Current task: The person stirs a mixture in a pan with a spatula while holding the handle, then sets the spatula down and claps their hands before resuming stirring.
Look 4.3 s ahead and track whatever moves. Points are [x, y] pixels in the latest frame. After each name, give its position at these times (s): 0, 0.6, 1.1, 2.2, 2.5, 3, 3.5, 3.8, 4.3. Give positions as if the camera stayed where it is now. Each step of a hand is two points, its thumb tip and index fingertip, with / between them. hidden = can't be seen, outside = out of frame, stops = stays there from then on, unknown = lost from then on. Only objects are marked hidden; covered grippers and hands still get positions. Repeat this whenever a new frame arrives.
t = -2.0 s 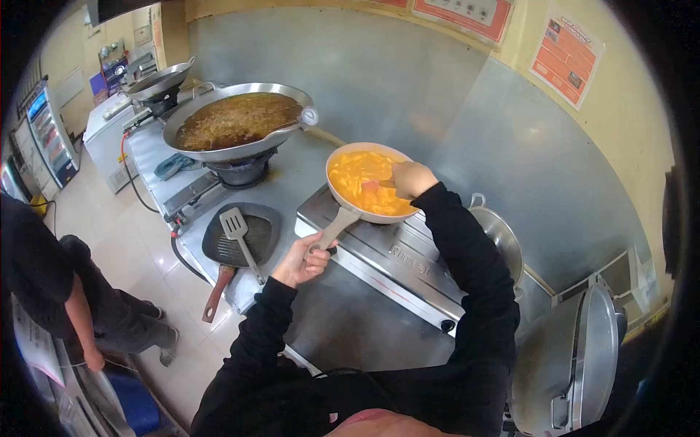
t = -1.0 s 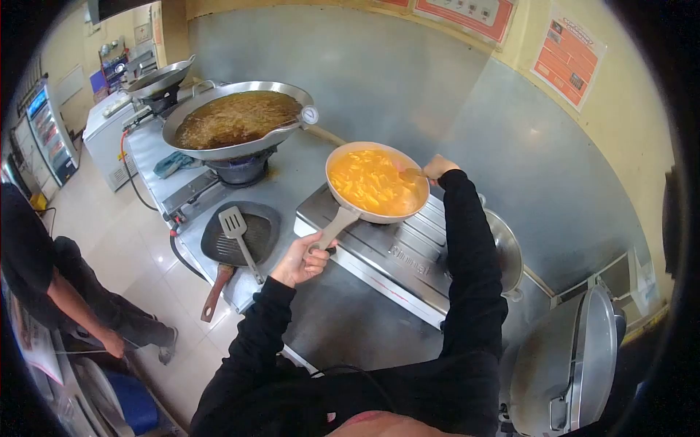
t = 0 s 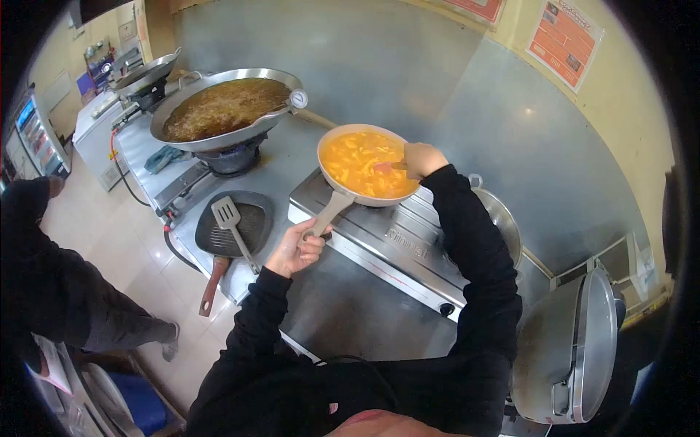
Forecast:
pink spatula with wooden handle: [396, 166] [393, 142] [368, 171] [395, 181] [380, 155] [415, 138] [379, 140] [368, 157] [401, 189]
right hand: [410, 166]/[411, 162] [417, 147]/[415, 140] [385, 175]/[385, 170] [418, 188]/[410, 175] [376, 158]/[393, 150] [413, 137]/[437, 144] [393, 147]/[394, 142] [389, 162]/[380, 150] [432, 191]/[419, 181]

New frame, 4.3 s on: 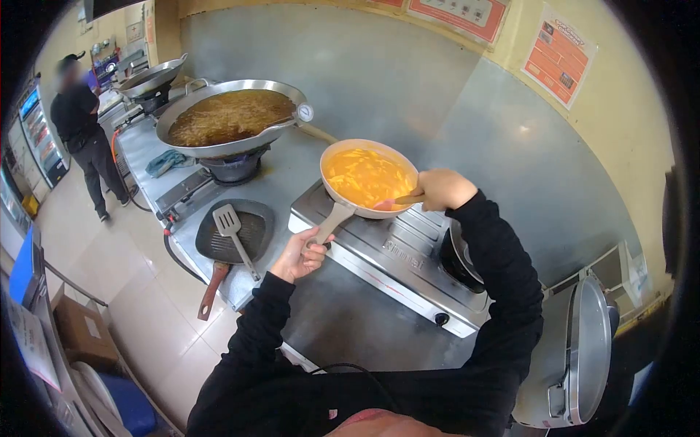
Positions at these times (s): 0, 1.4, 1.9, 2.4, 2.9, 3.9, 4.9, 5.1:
pink spatula with wooden handle: [401, 201] [381, 192] [375, 156] [417, 176] [389, 189] [365, 171] [354, 173] [354, 161]
right hand: [430, 203]/[418, 194] [386, 196]/[396, 189] [384, 154]/[389, 151] [423, 173]/[435, 166] [401, 181]/[417, 182] [376, 176]/[377, 173] [364, 173]/[368, 169] [359, 160]/[365, 155]

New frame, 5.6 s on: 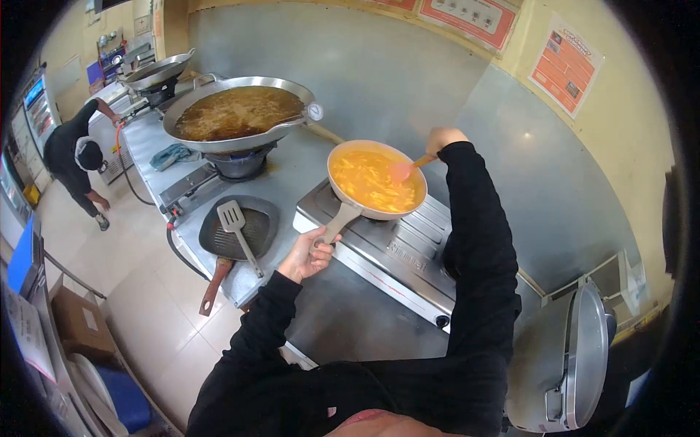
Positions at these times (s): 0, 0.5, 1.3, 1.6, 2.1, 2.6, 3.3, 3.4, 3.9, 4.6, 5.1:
pink spatula with wooden handle: [417, 164] [399, 163] [398, 197] [388, 172] [404, 162] [384, 184] [411, 187] [409, 199] [393, 169] [412, 167] [377, 172]
right hand: [430, 160]/[436, 154] [404, 165]/[411, 162] [420, 202]/[420, 199] [401, 172]/[402, 168] [420, 165]/[430, 159] [389, 185]/[394, 180] [446, 192]/[440, 182] [442, 204]/[436, 195] [402, 169]/[406, 164] [417, 167]/[425, 169] [401, 178]/[392, 166]

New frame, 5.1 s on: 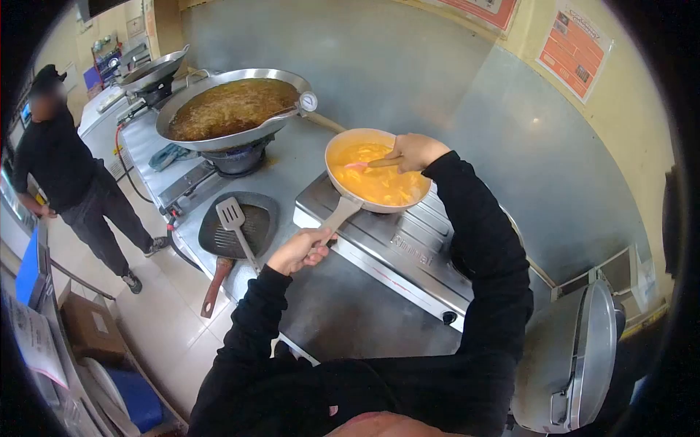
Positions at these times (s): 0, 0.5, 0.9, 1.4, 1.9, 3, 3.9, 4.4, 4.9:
pink spatula with wooden handle: [376, 164] [394, 185] [397, 154] [401, 197] [409, 158] [403, 185] [386, 187] [393, 151] [399, 192]
right hand: [403, 169]/[392, 157] [412, 189]/[412, 186] [417, 154]/[415, 150] [427, 200]/[425, 195] [406, 158]/[427, 154] [419, 177]/[428, 182] [414, 195]/[408, 189] [409, 152]/[414, 149] [421, 195]/[421, 191]

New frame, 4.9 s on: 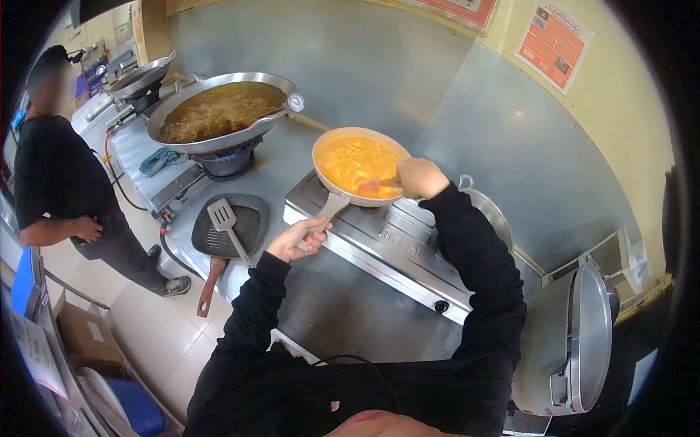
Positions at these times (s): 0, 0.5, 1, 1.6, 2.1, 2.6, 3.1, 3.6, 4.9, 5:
pink spatula with wooden handle: [384, 184] [384, 148] [411, 159] [357, 155] [377, 184] [379, 151] [357, 184] [386, 157] [402, 141] [410, 145]
right hand: [405, 185]/[406, 182] [387, 147]/[401, 144] [410, 159]/[428, 168] [384, 160]/[370, 149] [399, 184]/[399, 182] [393, 151]/[397, 149] [377, 185]/[377, 180] [389, 154]/[399, 148] [403, 142]/[422, 136] [416, 144]/[428, 141]

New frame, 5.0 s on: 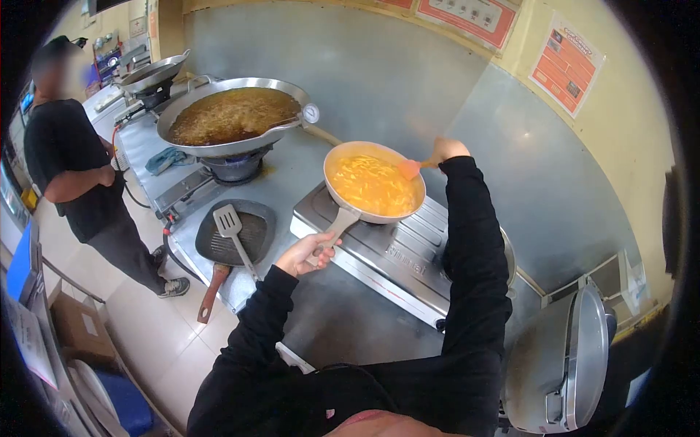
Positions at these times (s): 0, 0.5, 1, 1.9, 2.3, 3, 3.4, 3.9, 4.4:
pink spatula with wooden handle: [423, 165] [385, 162] [399, 205] [423, 182] [414, 194] [403, 169] [382, 197] [407, 167] [398, 202]
right hand: [429, 163]/[441, 162] [403, 169]/[398, 160] [422, 208]/[423, 208] [442, 187]/[450, 181] [406, 198]/[425, 187] [431, 174]/[426, 168] [390, 198]/[396, 194] [414, 169]/[428, 166] [401, 204]/[413, 196]

